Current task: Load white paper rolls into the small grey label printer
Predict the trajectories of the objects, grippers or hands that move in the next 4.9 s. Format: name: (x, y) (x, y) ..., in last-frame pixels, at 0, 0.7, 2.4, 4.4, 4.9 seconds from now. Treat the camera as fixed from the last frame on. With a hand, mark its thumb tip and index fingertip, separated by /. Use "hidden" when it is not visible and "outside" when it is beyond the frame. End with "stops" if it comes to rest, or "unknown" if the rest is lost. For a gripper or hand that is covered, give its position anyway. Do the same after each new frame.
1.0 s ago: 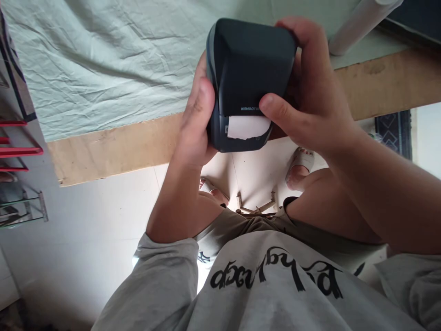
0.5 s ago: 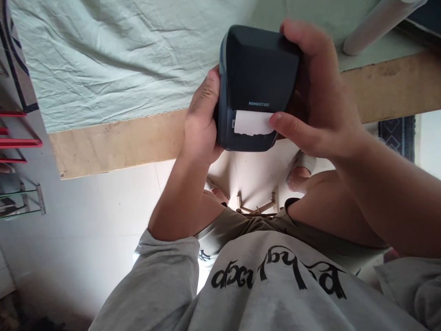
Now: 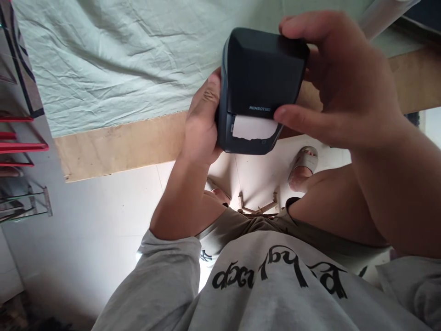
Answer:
small grey label printer: (260, 90) (265, 80) (267, 87) (270, 87) (268, 84)
thin white paper roll with wide black core: hidden (265, 82) (372, 45) (325, 75) (325, 75)
left hand: (215, 78)/(240, 85) (236, 76)/(259, 65) (236, 85)/(261, 75) (237, 85)/(257, 77) (237, 85)/(252, 74)

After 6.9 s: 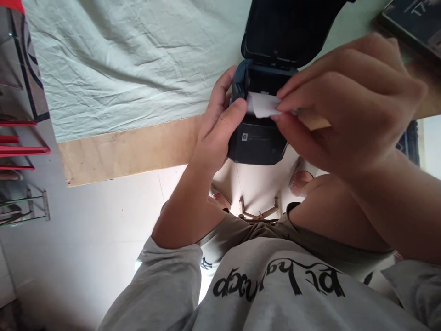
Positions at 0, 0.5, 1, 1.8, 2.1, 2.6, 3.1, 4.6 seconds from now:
small grey label printer: (265, 97) (270, 97) (270, 111) (267, 90) (263, 98) (259, 98) (266, 87) (266, 95)
thick white paper roll with narrow core: (263, 104) (268, 118) hidden hidden hidden hidden (267, 100) (386, 31)
left hand: (244, 104)/(246, 68) (256, 141)/(233, 59) (246, 130)/(250, 68) unknown

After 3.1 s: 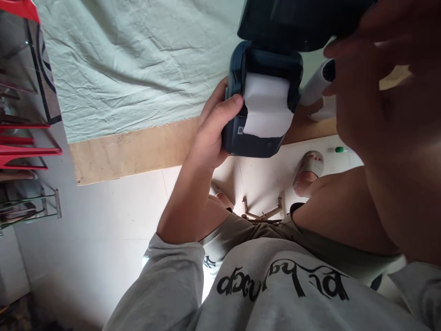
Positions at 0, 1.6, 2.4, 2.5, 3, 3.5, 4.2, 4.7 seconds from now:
small grey label printer: (265, 85) (265, 93) (264, 93) (265, 93) (265, 92) (265, 94) (263, 90) (263, 99)
thin white paper roll with wide black core: (318, 85) (318, 85) (319, 94) (316, 96) (316, 98) (295, 84) (263, 110) hidden
thick white paper roll with narrow core: (267, 97) (392, 23) (380, 28) stops
left hand: (238, 96)/(250, 80) (241, 96)/(256, 86) (242, 98)/(254, 89) (240, 98)/(255, 88) (239, 97)/(252, 86) (246, 94)/(265, 88) (257, 121)/(248, 62) (253, 127)/(237, 60)
right hand: (351, 70)/(342, 43) (353, 70)/(386, 13) (321, 114)/(322, 68) (312, 119)/(309, 83) (305, 121)/(310, 78) (302, 108)/(306, 29) unknown

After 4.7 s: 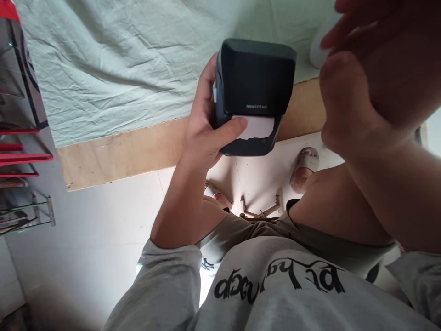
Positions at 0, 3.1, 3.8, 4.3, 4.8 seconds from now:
small grey label printer: (254, 96) (283, 71) (259, 70) (254, 80) (255, 80)
thin white paper roll with wide black core: hidden (266, 115) (331, 76) (309, 75) (309, 75)
thick white paper roll with narrow core: (322, 44) (322, 44) (322, 44) (322, 44) (357, 27)
left hand: (245, 125)/(225, 56) (240, 94)/(260, 78) (223, 86)/(238, 68) (222, 90)/(234, 68) (220, 89)/(236, 69)
right hand: (336, 70)/outside (269, 116)/(270, 93) (304, 110)/(314, 68) (359, 51)/outside (378, 48)/outside

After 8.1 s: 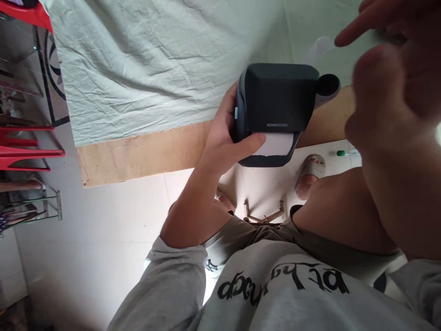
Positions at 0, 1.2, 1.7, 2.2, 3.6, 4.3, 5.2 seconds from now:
small grey label printer: (274, 112) (264, 111) (274, 103) (275, 100) (280, 101) stops
thin white paper roll with wide black core: (325, 89) (325, 89) (325, 89) (325, 89) (325, 89) (325, 97) (319, 112)
thick white paper roll with narrow core: hidden hidden hidden (278, 114) hidden (364, 52) (364, 52)
left hand: (263, 138)/(249, 78) (228, 106)/(250, 103) (233, 99)/(261, 102) (251, 105)/(265, 78) (252, 105)/(269, 97) stops
right hand: (389, 52)/(346, 34) (290, 132)/(291, 65) (311, 127)/(330, 49) (306, 115)/(304, 76) unknown

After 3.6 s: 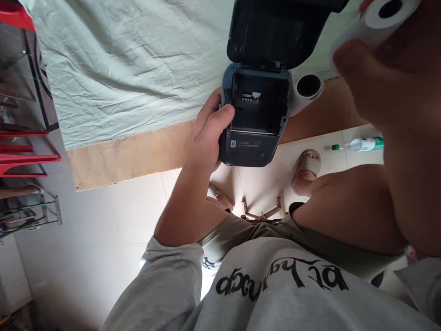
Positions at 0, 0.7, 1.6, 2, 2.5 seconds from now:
thin white paper roll with wide black core: (305, 92) (303, 92) (299, 108) (302, 108) (273, 100)

